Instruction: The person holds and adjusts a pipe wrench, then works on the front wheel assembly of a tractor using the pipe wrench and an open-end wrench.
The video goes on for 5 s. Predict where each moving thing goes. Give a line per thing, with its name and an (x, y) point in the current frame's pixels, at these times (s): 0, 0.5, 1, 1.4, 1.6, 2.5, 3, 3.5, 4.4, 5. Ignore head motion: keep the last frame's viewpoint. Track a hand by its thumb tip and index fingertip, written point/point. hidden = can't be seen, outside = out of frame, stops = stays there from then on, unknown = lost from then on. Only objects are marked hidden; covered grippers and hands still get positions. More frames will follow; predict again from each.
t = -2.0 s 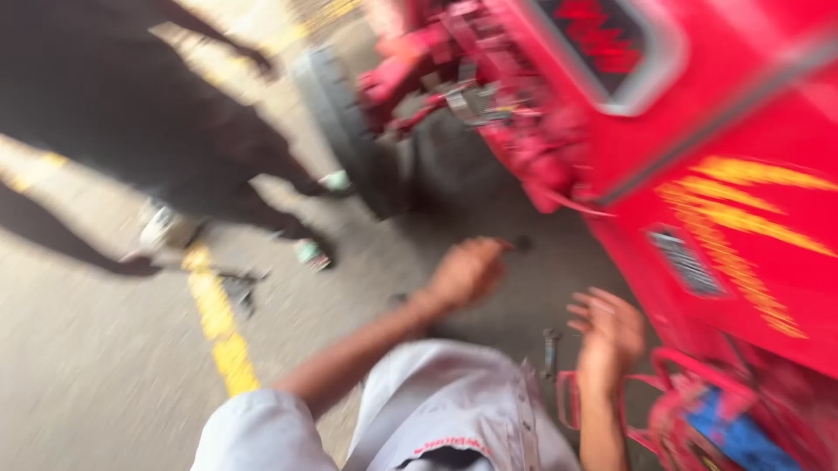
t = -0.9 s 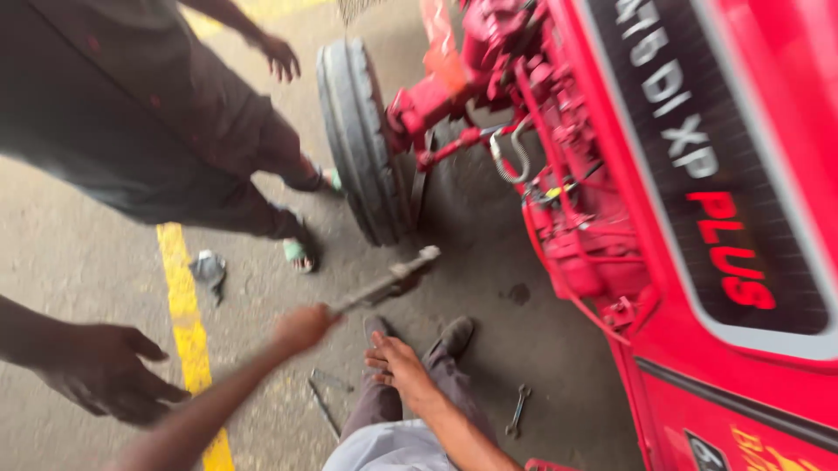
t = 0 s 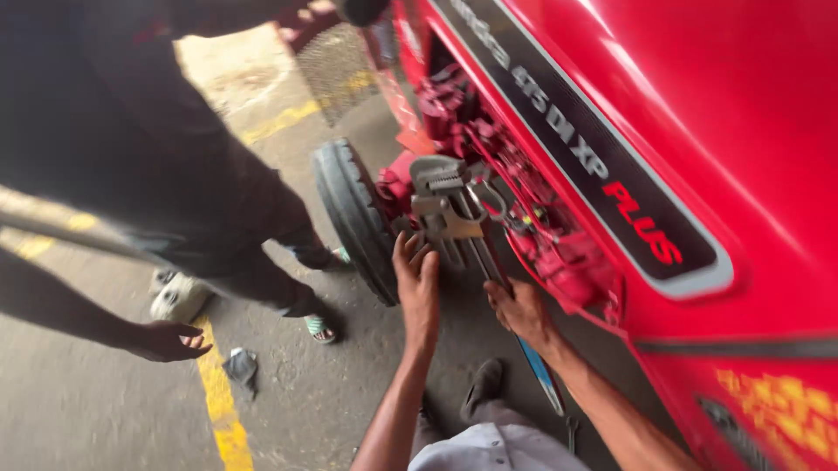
large pipe wrench with blue handle: (484, 262) (664, 429) outside outside outside outside outside outside outside outside
left hand: (431, 257)/(408, 238) (569, 316)/(564, 310) outside outside outside outside outside outside outside outside
right hand: (488, 285)/(495, 301) (579, 408)/(567, 427) outside outside outside outside outside outside outside outside

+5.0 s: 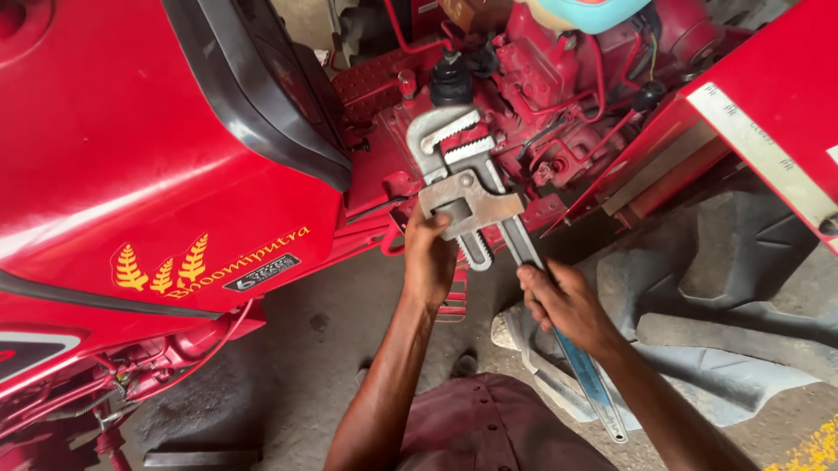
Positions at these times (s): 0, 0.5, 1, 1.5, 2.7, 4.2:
large pipe wrench with blue handle: (519, 251) (508, 253) (505, 248) (510, 256) (513, 247) (557, 327)
blue cloth rag: (493, 179) (493, 179) (493, 179) (493, 179) hidden (428, 219)
left hand: (449, 216)/(450, 185) (445, 204)/(435, 188) (433, 204)/(439, 186) (447, 212)/(445, 192) (458, 216)/(442, 186) (439, 231)/(428, 219)
right hand: (523, 271)/(524, 289) (510, 270)/(512, 290) (507, 266)/(508, 286) (512, 271)/(511, 291) (518, 275)/(513, 291) (558, 346)/(552, 363)

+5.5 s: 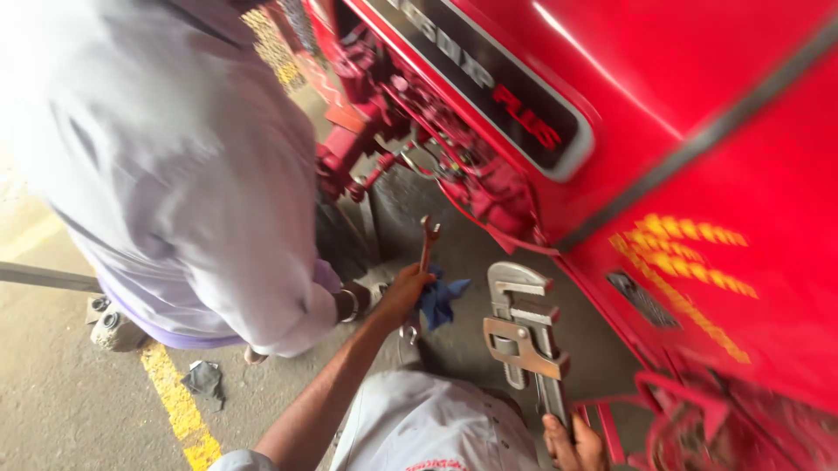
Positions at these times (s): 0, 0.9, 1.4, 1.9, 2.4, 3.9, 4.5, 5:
large pipe wrench with blue handle: (545, 382) (484, 233) (481, 194) (458, 181) (442, 170) (445, 184) (426, 206) (453, 240)
blue cloth rag: (440, 297) (367, 167) (347, 171) (315, 172) (296, 192) (347, 227) stops
silver open-end wrench: (422, 275) (341, 157) (306, 145) (276, 150) (251, 174) (79, 179) hidden hidden
left hand: (431, 274)/(436, 276) (335, 149)/(341, 148) (300, 140)/(309, 140) (266, 146)/(279, 146) (236, 164)/(251, 164) (388, 177)/(410, 173) (383, 199)/(405, 199) (425, 230)/(435, 237)
right hand: (551, 423)/(547, 421) (493, 250)/(495, 252) (487, 213)/(491, 222) (464, 197)/(473, 210) (451, 186)/(459, 201) (460, 200)/(465, 211) (426, 215)/(434, 220) (444, 240)/(449, 242)

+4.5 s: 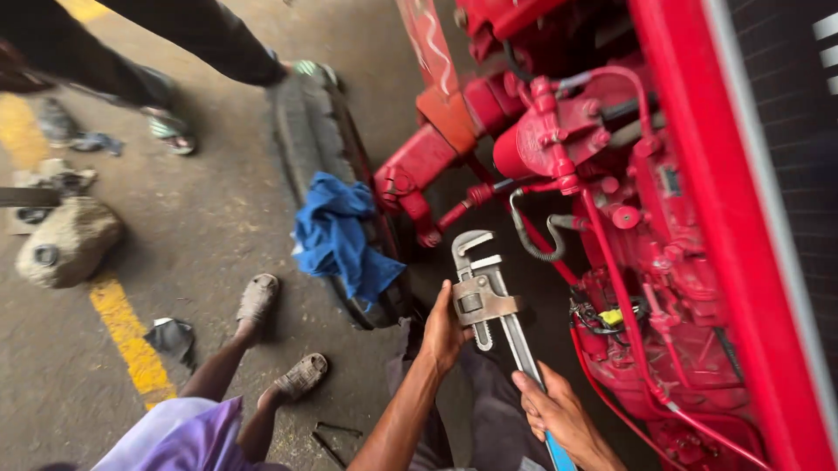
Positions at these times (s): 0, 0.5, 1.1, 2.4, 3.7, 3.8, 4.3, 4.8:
large pipe wrench with blue handle: (515, 343) (512, 340) (503, 336) (472, 282) (469, 287) (470, 286) (470, 289) (474, 281)
left hand: (446, 283)/(477, 283) (474, 288)/(481, 294) (462, 286)/(481, 293) (446, 243)/(452, 242) (448, 284)/(459, 287) (470, 313)/(476, 314) (494, 330)/(498, 333) (503, 325)/(509, 330)
right hand: (517, 377)/(523, 386) (505, 348)/(509, 353) (496, 334)/(507, 325) (470, 288)/(472, 278) (469, 308)/(471, 311) (469, 308)/(471, 312) (470, 315)/(475, 322) (479, 310)/(486, 317)

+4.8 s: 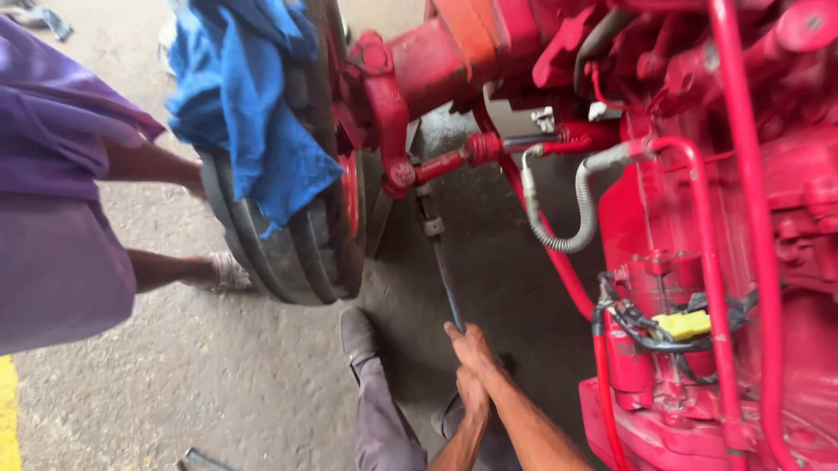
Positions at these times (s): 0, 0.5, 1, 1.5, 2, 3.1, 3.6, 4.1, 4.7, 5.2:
large pipe wrench with blue handle: (446, 281) (460, 293) (451, 275) (448, 281) (459, 281) (456, 311) (455, 308) (456, 309) (451, 305) (450, 300)
left hand: (478, 356)/(485, 366) (482, 358)/(487, 363) (480, 359)/(483, 358) (488, 361)/(488, 353) (502, 378)/(503, 364) (506, 401)/(505, 396) (505, 401)/(506, 394) (506, 402)/(503, 403) (503, 395)/(498, 398) (501, 391)/(498, 393)
right hand: (447, 325)/(454, 340) (457, 334)/(464, 352) (455, 325)/(465, 337) (446, 323)/(458, 338) (458, 324)/(466, 338) (458, 261)/(460, 255) (475, 245)/(494, 229) (476, 150)/(485, 146) (461, 203)/(472, 206) (465, 233)/(493, 217)

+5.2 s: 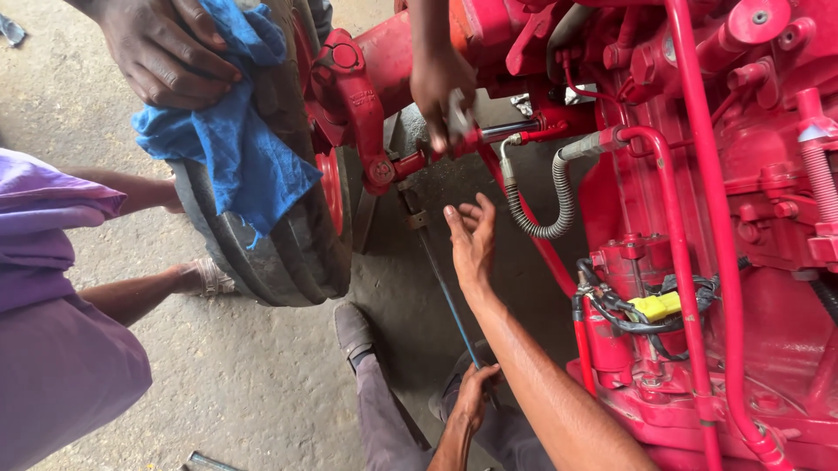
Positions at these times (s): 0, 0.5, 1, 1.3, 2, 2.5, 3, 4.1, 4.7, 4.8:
large pipe wrench with blue handle: (441, 280) (440, 281) (451, 271) (439, 272) (429, 275) (429, 270) (408, 331) (470, 352) (451, 315) (450, 313)
left hand: (496, 367)/(494, 368) (491, 367)/(492, 364) (445, 351)/(449, 340) (427, 286)/(430, 285) (437, 263)/(432, 263) (436, 258)/(432, 257) (404, 299)/(413, 309) (433, 278)/(459, 300) (460, 289)/(457, 291) (456, 289)/(454, 290)
right hand: (449, 210)/(477, 193) (423, 247)/(447, 235) (438, 266)/(443, 274) (429, 271)/(426, 271) (422, 273)/(417, 266) (423, 271)/(422, 252) (398, 330)/(406, 333) (472, 376)/(477, 349) (463, 361)/(468, 343) (459, 358)/(469, 341)

